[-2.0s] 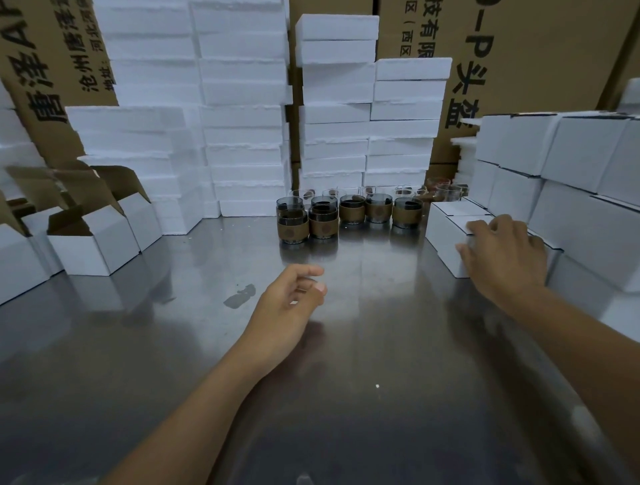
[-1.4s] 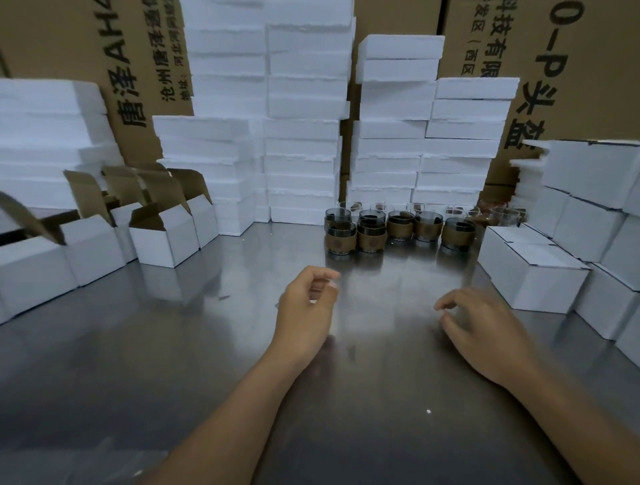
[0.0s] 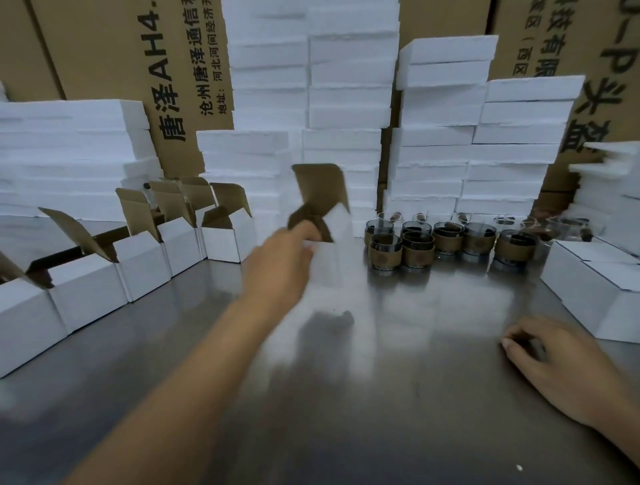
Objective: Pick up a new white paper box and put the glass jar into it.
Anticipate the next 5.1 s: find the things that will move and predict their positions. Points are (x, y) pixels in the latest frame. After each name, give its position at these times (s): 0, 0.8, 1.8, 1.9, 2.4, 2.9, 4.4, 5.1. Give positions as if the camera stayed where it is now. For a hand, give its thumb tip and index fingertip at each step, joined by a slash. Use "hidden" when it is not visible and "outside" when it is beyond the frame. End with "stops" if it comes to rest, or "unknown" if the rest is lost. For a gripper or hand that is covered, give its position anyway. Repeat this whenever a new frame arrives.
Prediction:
white paper box with tuck lid: (322, 237) (446, 313) (436, 301) (436, 302) (436, 300) (443, 304) stops
glass jar with brown sleeve: (417, 250) (417, 250) hidden hidden (492, 274) (489, 326) (480, 329) (465, 328)
left hand: (310, 239)/(316, 238) (455, 335)/(453, 298) (476, 342)/(467, 339) (477, 340)/(469, 339) (468, 324)/(465, 330) (446, 312)/(467, 325) (438, 308)/(455, 315) (433, 297)/(448, 290)
right hand: (502, 347)/(501, 352) (503, 335)/(500, 342) (444, 260)/(436, 262) (446, 257)/(433, 257) (469, 271)/(500, 263) (509, 319)/(494, 298) (508, 323)/(472, 310) (437, 362)/(480, 297)

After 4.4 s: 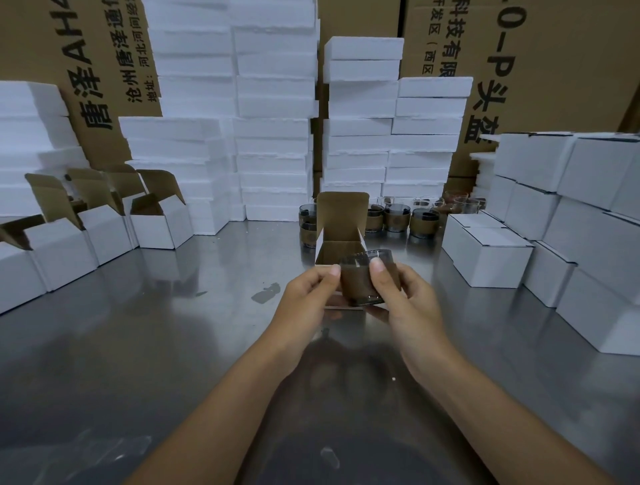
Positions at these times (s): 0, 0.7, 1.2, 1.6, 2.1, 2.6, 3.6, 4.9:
white paper box with tuck lid: (340, 263) (340, 263) (340, 263) (340, 263) (340, 263) (340, 263) (337, 270) (369, 300)
glass jar with brown sleeve: (368, 278) (357, 279) (355, 276) (360, 279) (374, 279) (375, 282) (366, 264) (375, 260)
left hand: (337, 265)/(353, 271) (331, 255)/(346, 251) (329, 261)/(344, 251) (331, 256)/(350, 253) (353, 267)/(363, 261) (356, 267)/(359, 258) (334, 280)/(331, 259) (361, 294)/(353, 296)
right hand: (373, 264)/(363, 264) (331, 305)/(363, 250) (332, 305)/(359, 245) (343, 287)/(371, 245) (382, 249)/(358, 266) (384, 246)/(357, 266) (343, 285)/(377, 232) (358, 284)/(374, 276)

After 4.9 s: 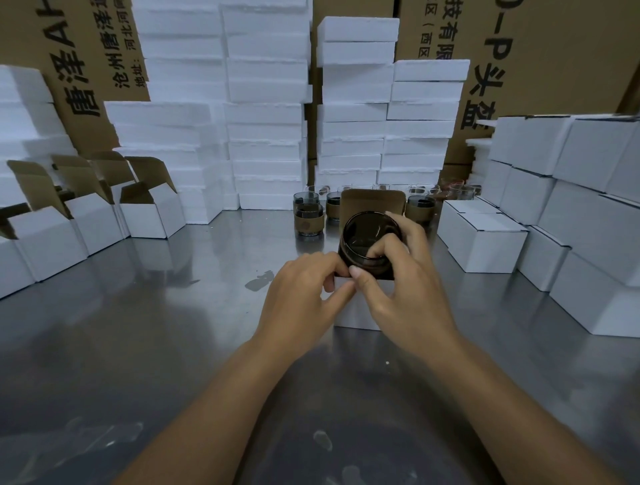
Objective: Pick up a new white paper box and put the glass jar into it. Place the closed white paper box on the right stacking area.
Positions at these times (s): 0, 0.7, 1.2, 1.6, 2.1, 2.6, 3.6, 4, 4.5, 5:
white paper box with tuck lid: (363, 285) (358, 284) (361, 287) (356, 292) (358, 301) (356, 299) (360, 293) (443, 275) (512, 267) (513, 269)
glass jar with brown sleeve: (369, 245) (355, 268) (360, 269) hidden hidden hidden hidden hidden hidden hidden
left hand: (354, 279)/(347, 281) (360, 277)/(349, 281) (341, 245)/(332, 221) (351, 259)/(332, 222) (316, 253)/(344, 253) (327, 247)/(345, 254) (349, 265)/(341, 240) (333, 257)/(333, 247) (328, 256)/(330, 246) (310, 266)/(316, 255)
right hand: (351, 270)/(368, 261) (362, 260)/(359, 281) (372, 250)/(389, 233) (363, 266)/(370, 225) (381, 239)/(370, 246) (342, 270)/(357, 247) (334, 291)/(365, 274) (432, 267)/(447, 253) (495, 262)/(514, 246) (395, 289)/(388, 284)

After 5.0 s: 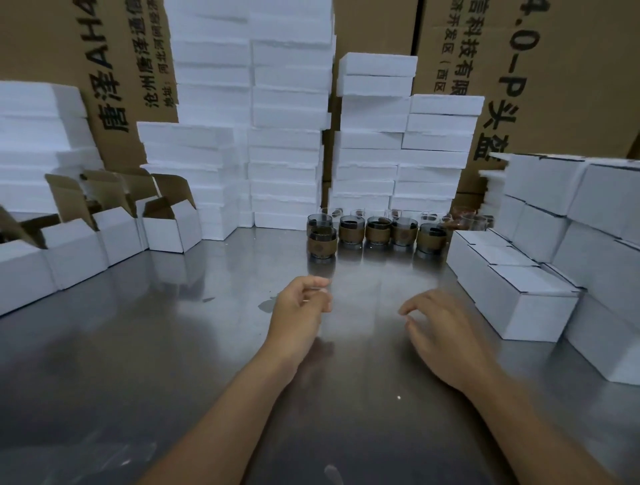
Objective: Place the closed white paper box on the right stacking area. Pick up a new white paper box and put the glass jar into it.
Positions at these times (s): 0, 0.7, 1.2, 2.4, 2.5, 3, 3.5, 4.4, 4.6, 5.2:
white paper box with tuck lid: (172, 224) (172, 224) (173, 225) (330, 282) (331, 282) (329, 280) (327, 278) (330, 265) stops
glass jar with brown sleeve: (322, 243) (322, 243) (322, 243) hidden hidden hidden hidden (368, 293) (362, 296) (355, 293)
left hand: (324, 291)/(331, 281) (176, 234)/(169, 219) (167, 225)/(165, 221) (338, 285)/(333, 268) (340, 286)/(332, 266) (336, 303)/(332, 285) (331, 301)/(328, 283) (314, 270)/(316, 257) (341, 283)/(352, 274) (337, 283)/(351, 279)
right hand: (407, 319)/(399, 314) (407, 343)/(402, 332) (408, 342)/(402, 330) (395, 319)/(394, 320) (390, 314)/(385, 312) (355, 260)/(350, 236) (352, 254)/(345, 244) (352, 288)/(383, 270) (353, 294)/(369, 270) (346, 297)/(363, 270)

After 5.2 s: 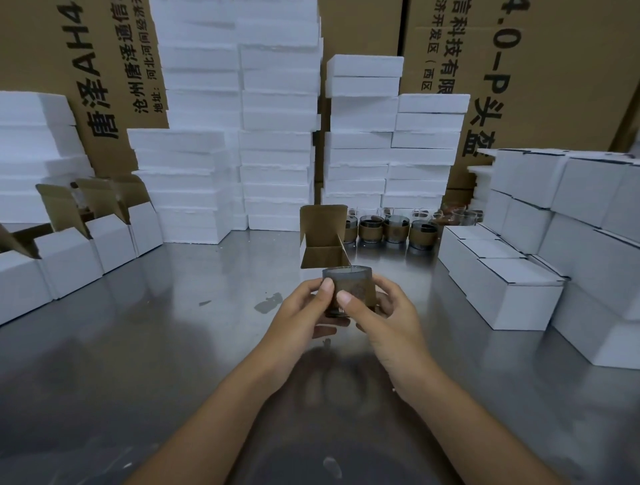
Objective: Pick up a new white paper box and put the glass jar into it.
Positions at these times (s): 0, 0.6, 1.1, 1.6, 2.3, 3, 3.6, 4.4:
glass jar with brown sleeve: (349, 291) (359, 284) (357, 284) (354, 293) (355, 289) (357, 296) (352, 310) (366, 288)
left hand: (331, 282)/(344, 277) (331, 280)/(344, 275) (333, 283)/(345, 277) (325, 279)/(343, 279) (335, 292)/(336, 266) (334, 284)/(349, 286) (340, 289)/(352, 294) (325, 286)/(321, 253)
right hand: (339, 295)/(356, 268) (371, 274)/(351, 283) (343, 285)/(371, 267) (322, 310)/(366, 266) (325, 311)/(362, 271) (343, 283)/(353, 277) (351, 278)/(342, 288) (328, 303)/(374, 261)

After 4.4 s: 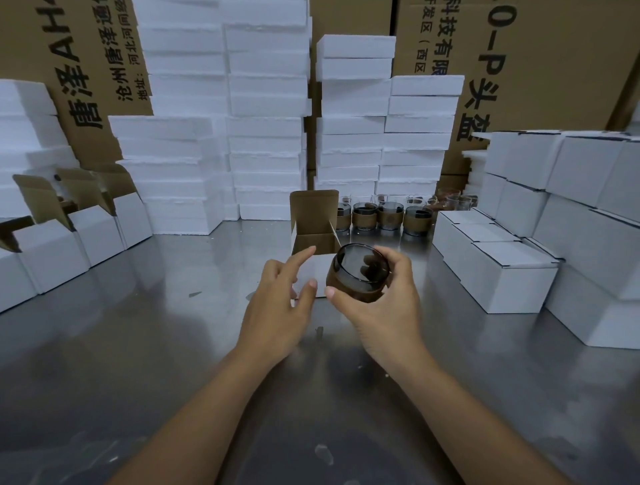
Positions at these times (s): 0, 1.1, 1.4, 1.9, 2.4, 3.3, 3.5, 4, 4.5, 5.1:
white paper box with tuck lid: (316, 256) (354, 302) (357, 300) (354, 301) (354, 302) (355, 309) (356, 310) (356, 311) (353, 309) (350, 307)
glass jar with brown sleeve: (357, 273) (362, 252) (369, 250) (359, 257) (352, 281) hidden hidden hidden hidden hidden
left hand: (317, 274)/(312, 239) (345, 296)/(336, 292) (349, 294)/(339, 293) (343, 291)/(336, 292) (344, 294)/(335, 294) (335, 275)/(325, 237) (335, 278)/(338, 261) (314, 253)/(343, 262) (326, 268)/(338, 266) (318, 275)/(328, 250)
right hand: (320, 290)/(366, 246) (341, 262)/(376, 225) (339, 267)/(383, 215) (339, 273)/(349, 272) (347, 279)/(348, 297) (367, 273)/(370, 237) (373, 279)/(362, 263) (356, 263)/(353, 253) (341, 271)/(356, 257) (350, 266)/(347, 275)

